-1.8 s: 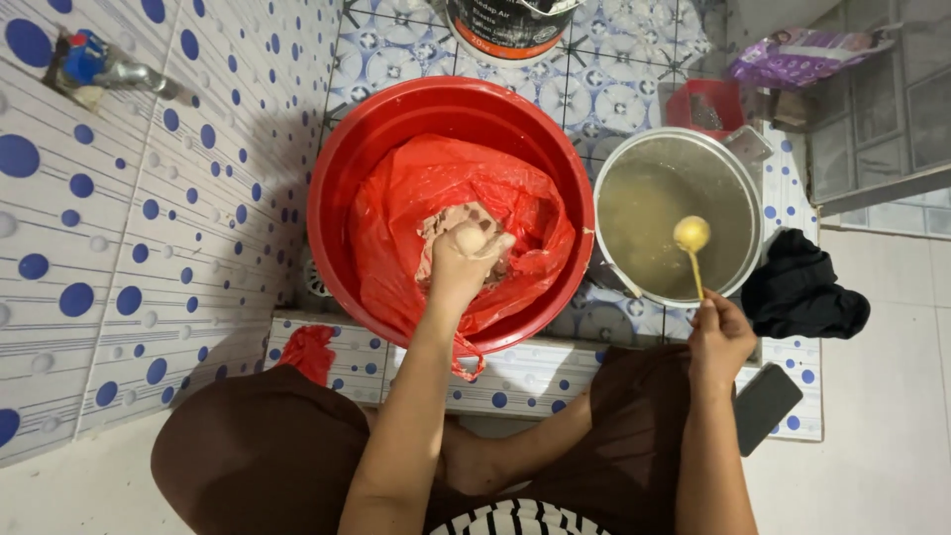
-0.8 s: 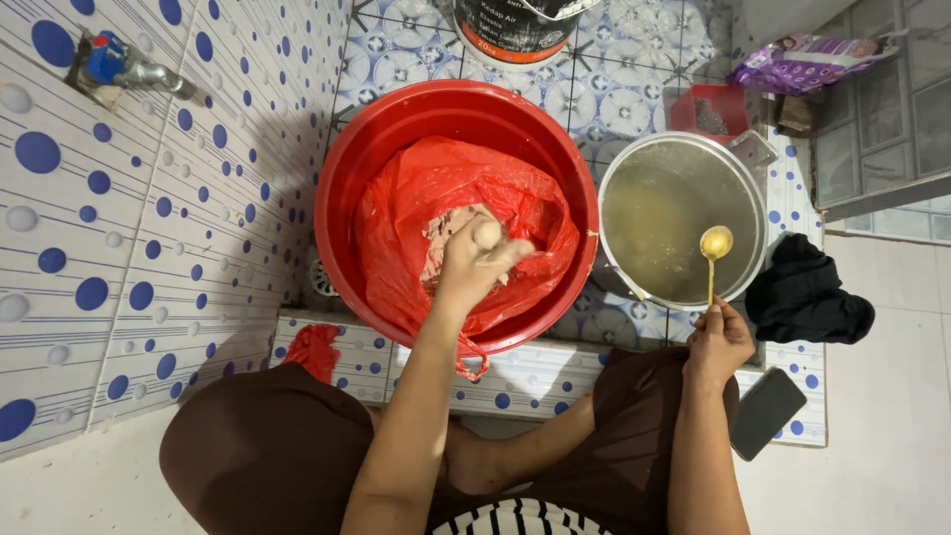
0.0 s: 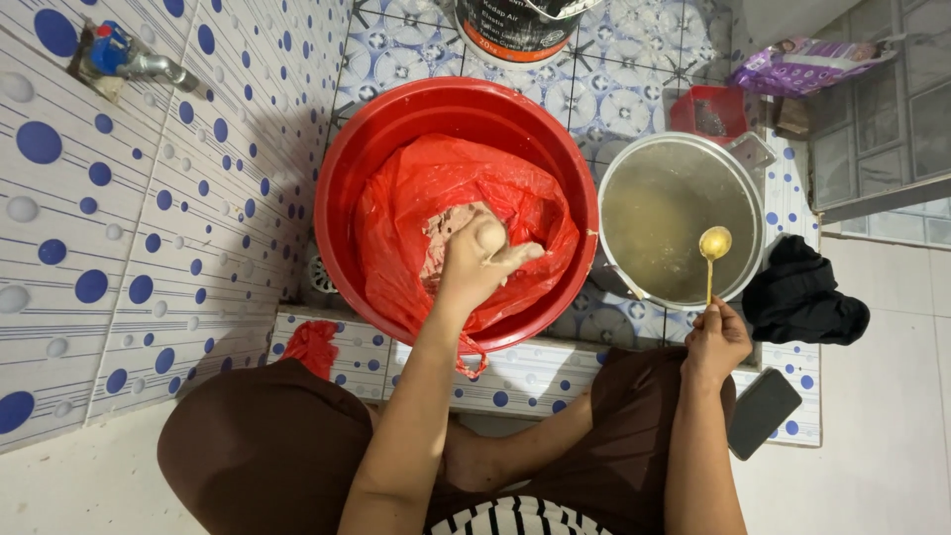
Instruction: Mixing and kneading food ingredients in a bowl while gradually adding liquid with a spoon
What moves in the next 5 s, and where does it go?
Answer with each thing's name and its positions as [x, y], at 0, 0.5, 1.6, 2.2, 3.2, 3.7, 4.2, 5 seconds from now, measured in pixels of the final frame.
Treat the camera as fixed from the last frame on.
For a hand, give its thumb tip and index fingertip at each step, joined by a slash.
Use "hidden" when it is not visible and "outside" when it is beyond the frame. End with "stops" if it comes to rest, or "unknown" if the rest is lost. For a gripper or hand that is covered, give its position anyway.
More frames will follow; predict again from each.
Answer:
gold spoon: [713, 254] [714, 253] [534, 219] [521, 248] [640, 233] [670, 231] [688, 245] [684, 234]
left hand: [537, 249]/[507, 246] [525, 249]/[519, 243] [532, 258]/[514, 251] [508, 261]/[498, 246] [498, 264]/[493, 262] [498, 250]/[483, 247] [491, 244]/[493, 234] [521, 279]/[517, 268]
right hand: [715, 307]/[714, 298] [716, 308]/[715, 297] [597, 287]/[584, 271] [564, 300]/[553, 288] [672, 254]/[666, 249] [701, 263]/[697, 258] [710, 293]/[705, 284] [708, 281]/[702, 273]

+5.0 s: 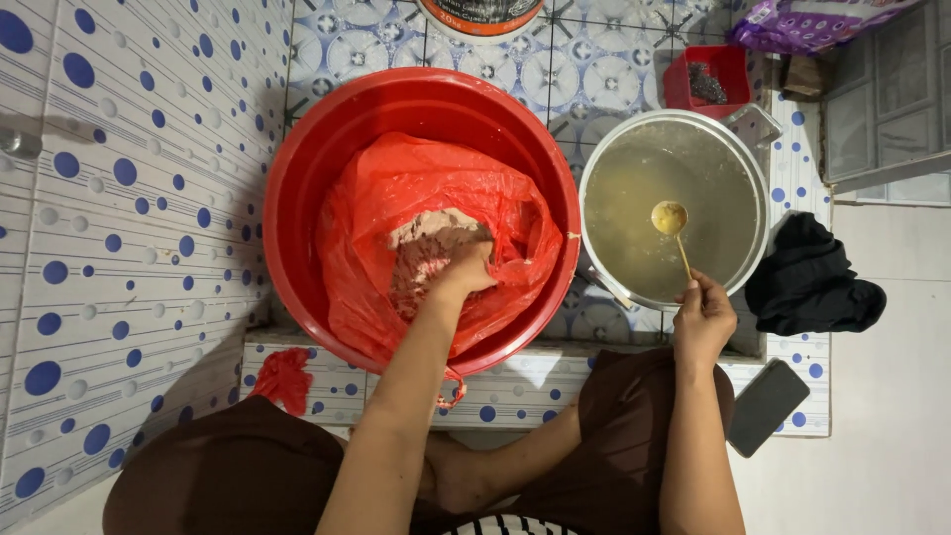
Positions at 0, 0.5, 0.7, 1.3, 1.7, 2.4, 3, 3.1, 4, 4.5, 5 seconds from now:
gold spoon: [675, 229] [676, 234] [676, 232] [732, 261] [725, 253] stops
beige meatball dough: [438, 250] [441, 246] [445, 249] [434, 260] [443, 274] [442, 275] [445, 267] [444, 264] [437, 257] stops
left hand: [500, 286]/[497, 273] [472, 291]/[470, 290] [466, 268]/[454, 228] [433, 229]/[422, 216] [477, 247]/[455, 239] [474, 254]/[462, 243] [478, 250]/[456, 242] [448, 247]/[450, 252] [468, 242]/[457, 247] [489, 255]/[473, 259] [474, 244]/[460, 249]
right hand: [702, 281]/[695, 271] [702, 285]/[695, 275] [701, 283]/[694, 275] [732, 319]/[730, 309] [727, 311]/[725, 299] stops

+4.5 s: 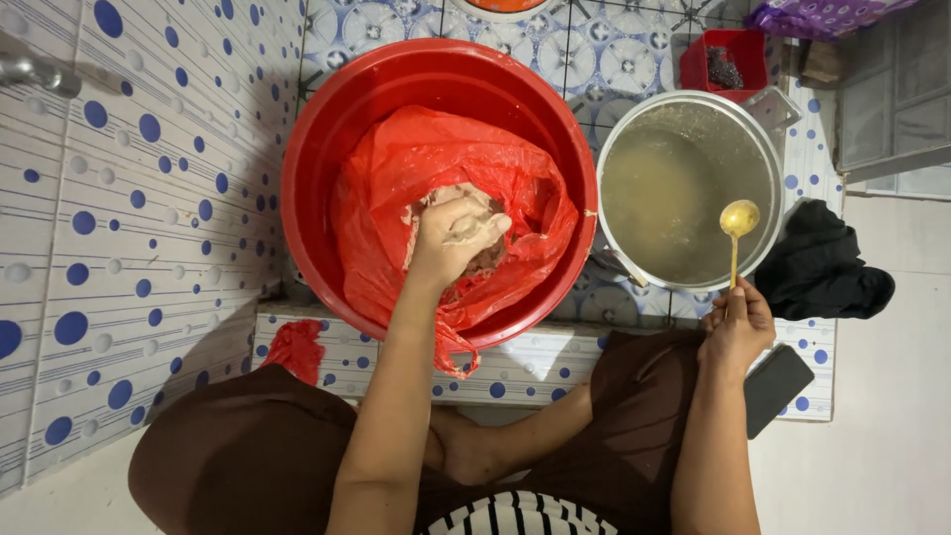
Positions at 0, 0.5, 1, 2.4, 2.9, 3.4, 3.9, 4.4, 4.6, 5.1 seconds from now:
gold spoon: [737, 230] [739, 231] [741, 233] [742, 233] [678, 198] [511, 205] [496, 224] [581, 213] [657, 193] [664, 206]
small dough ball: hidden [461, 217] hidden [464, 225] [465, 224] [467, 223] [474, 222] [563, 205] [642, 183] hidden
left hand: [513, 222]/[497, 226] [495, 214]/[481, 218] [510, 221]/[502, 206] [509, 226]/[491, 223] [514, 224]/[501, 204] [516, 232]/[494, 241] [500, 230]/[494, 225] [477, 237]/[483, 235] stops
right hand: [740, 289]/[736, 280] [740, 289]/[738, 279] [742, 291]/[739, 281] [743, 290]/[740, 280] [705, 266]/[703, 251] [587, 276]/[568, 261] [555, 285]/[541, 272] [642, 266]/[632, 276] [698, 229]/[693, 223] [694, 229]/[686, 223]

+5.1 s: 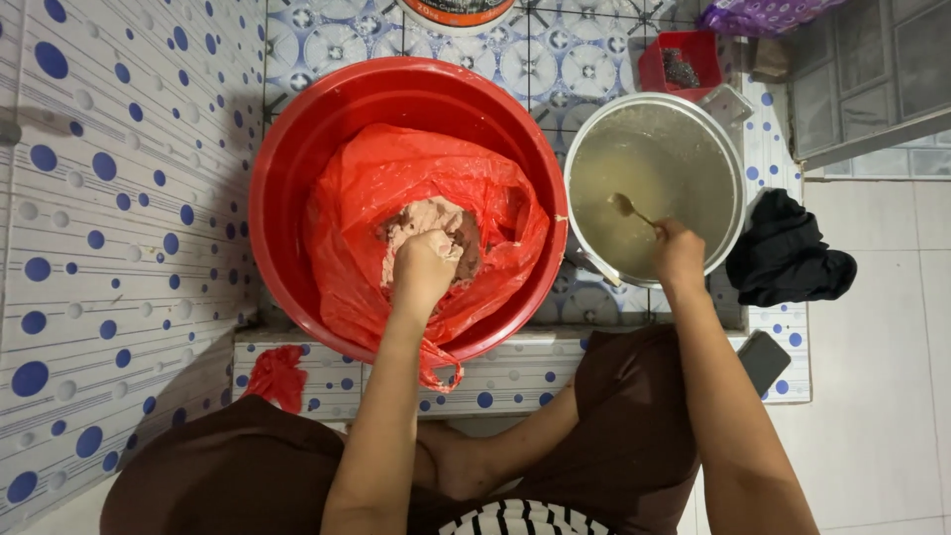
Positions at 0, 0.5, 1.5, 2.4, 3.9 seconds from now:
gold spoon: [630, 210] [670, 229] [695, 222] [700, 237] [694, 231]
beige meatball dough: [426, 236] [425, 235] [426, 234] [416, 253] [420, 259]
left hand: [454, 255]/[450, 257] [460, 251]/[440, 236] [452, 271]/[444, 259] [419, 221]/[407, 209] [439, 231]/[442, 225]
right hand: [661, 230]/[653, 224] [697, 281]/[693, 271] [708, 275]/[704, 263] [708, 293]/[703, 281] [704, 285]/[697, 276]

